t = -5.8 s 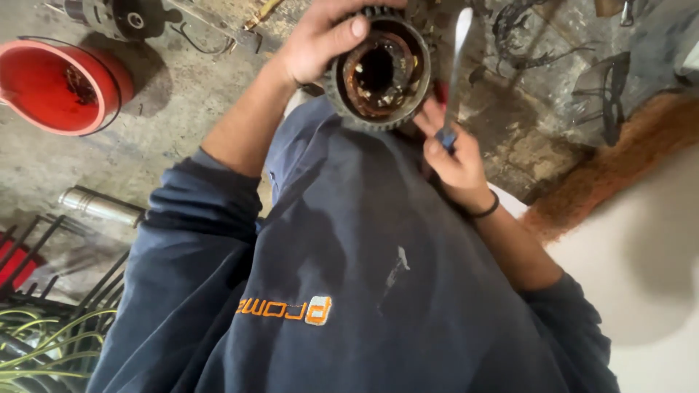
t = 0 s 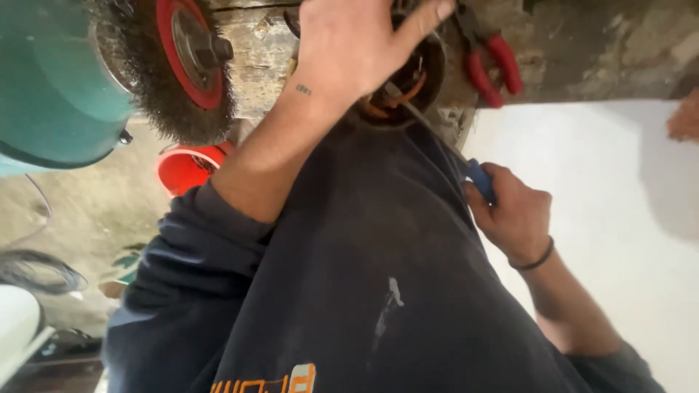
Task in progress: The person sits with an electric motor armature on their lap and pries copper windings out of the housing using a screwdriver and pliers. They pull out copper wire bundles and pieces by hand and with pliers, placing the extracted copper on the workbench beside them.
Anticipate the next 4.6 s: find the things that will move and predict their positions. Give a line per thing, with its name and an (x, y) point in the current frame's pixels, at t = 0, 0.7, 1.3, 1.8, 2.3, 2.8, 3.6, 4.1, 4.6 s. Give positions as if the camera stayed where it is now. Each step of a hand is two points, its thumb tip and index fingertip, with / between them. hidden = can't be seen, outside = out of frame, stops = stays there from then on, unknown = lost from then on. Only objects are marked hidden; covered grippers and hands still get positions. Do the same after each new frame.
round finned metal motor housing with copper windings: hidden (412, 70) (422, 74) (444, 74) (459, 62) (456, 54) (448, 41) (445, 52) hidden
blue-handled flathead screwdriver: (463, 160) (469, 159) (470, 159) (475, 159) (482, 154) (479, 151) (478, 140) (491, 138) (528, 164)
right hand: (467, 185)/(483, 171) (475, 187)/(477, 174) (479, 177)/(484, 172) (487, 173)/(491, 163) (493, 170)/(495, 158) (485, 168)/(490, 154) (490, 158)/(494, 141) (499, 151)/(499, 144) (531, 190)/(531, 190)

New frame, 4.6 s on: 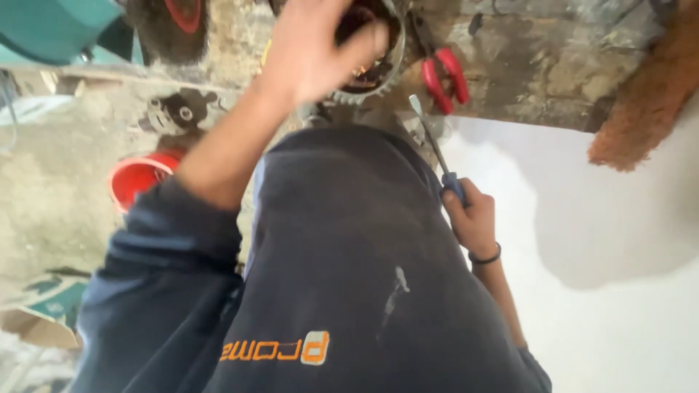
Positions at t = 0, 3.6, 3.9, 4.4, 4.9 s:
round finned metal motor housing with copper windings: hidden (386, 53) (403, 57) (424, 68) (423, 57)
blue-handled flathead screwdriver: (444, 168) (410, 140) (408, 146) (390, 158) (382, 144)
right hand: (446, 191)/(448, 194) (400, 166)/(406, 162) (399, 166)/(408, 161) (379, 181)/(391, 177) (371, 164)/(384, 164)

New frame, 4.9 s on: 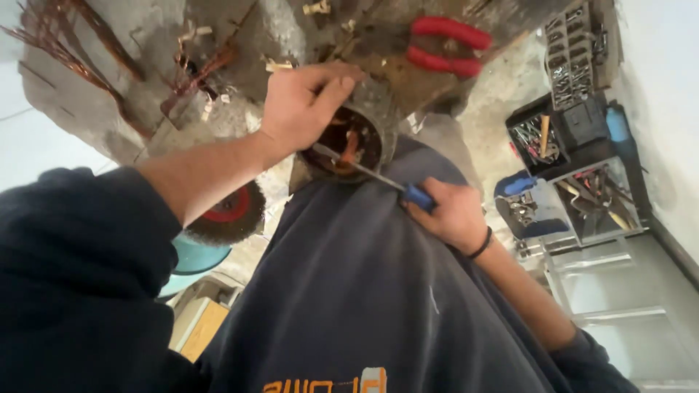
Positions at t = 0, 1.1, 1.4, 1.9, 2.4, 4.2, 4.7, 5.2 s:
round finned metal motor housing with copper windings: (349, 129) (371, 69) (393, 76) (375, 58) (371, 54) (351, 65) hidden hidden
blue-handled flathead screwdriver: (400, 188) (574, 8) outside outside outside stops
red-handled pliers: (429, 42) (429, 42) (429, 42) (429, 42) outside (389, 69) (385, 52) (423, 58)
left hand: (347, 78)/(356, 74) outside/(361, 8) (395, 29)/(367, 24) (389, 71)/(370, 55) (387, 59)/(375, 63) (317, 77)/(299, 76) unknown
right hand: (406, 206)/(420, 196) (559, 67)/(571, 57) outside outside outside (447, 66)/(401, 18) (446, 29)/(418, 9) (468, 71)/(466, 46)

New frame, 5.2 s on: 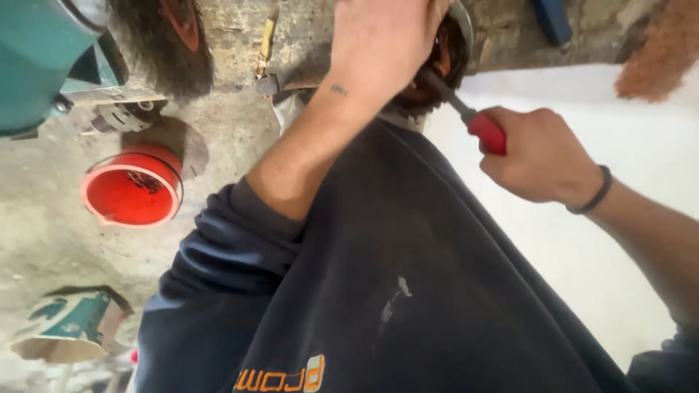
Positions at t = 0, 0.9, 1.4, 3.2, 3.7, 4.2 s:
round finned metal motor housing with copper windings: hidden (400, 35) (396, 14) hidden hidden (426, 31)
red-handled pliers: (470, 116) (454, 110) (453, 125) (466, 112) (476, 107) (469, 118)
right hand: (489, 149)/(487, 123) (470, 130)/(455, 105) (466, 132)/(449, 106) (472, 128)/(509, 90) (494, 121)/(493, 94) (490, 149)/(467, 113)

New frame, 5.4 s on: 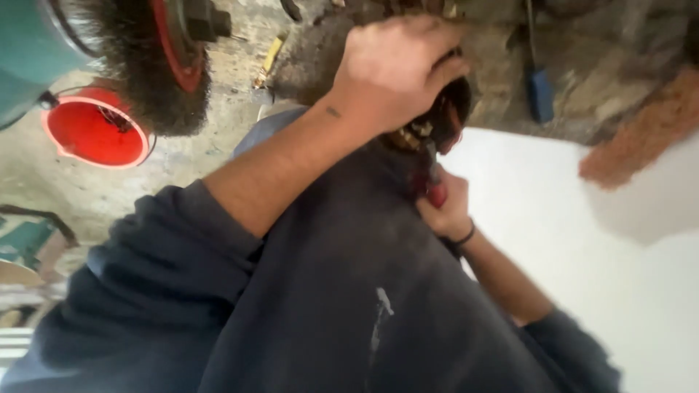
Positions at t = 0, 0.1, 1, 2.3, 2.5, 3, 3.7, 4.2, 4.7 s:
round finned metal motor housing with copper windings: (423, 104) (429, 95) (422, 106) (436, 112) (416, 121) (416, 120) (409, 124) (426, 125) (422, 119)
red-handled pliers: (431, 175) (437, 169) (446, 180) (582, 89) (557, 85) (535, 75) (510, 86) (522, 117) (501, 143)
pale yellowish strip of insulation scrap: hidden hidden (431, 84) (410, 86) (404, 77) (401, 98) (403, 94) (455, 87) (455, 61)
left hand: (474, 57)/(462, 38) (470, 59)/(463, 32) (469, 68)/(472, 45) (464, 75)/(460, 47) (454, 69)/(453, 42) (449, 83)/(437, 56) (453, 77)/(437, 59) (495, 97)/(484, 70) (498, 89)/(448, 34)
right hand: (427, 192)/(422, 173) (425, 186)/(418, 167) (454, 217)/(419, 167) (591, 132)/(549, 80) (570, 140)/(541, 70) (546, 93)/(527, 36) (536, 81)/(524, 51) (550, 149)/(545, 131) (519, 168)/(499, 142)

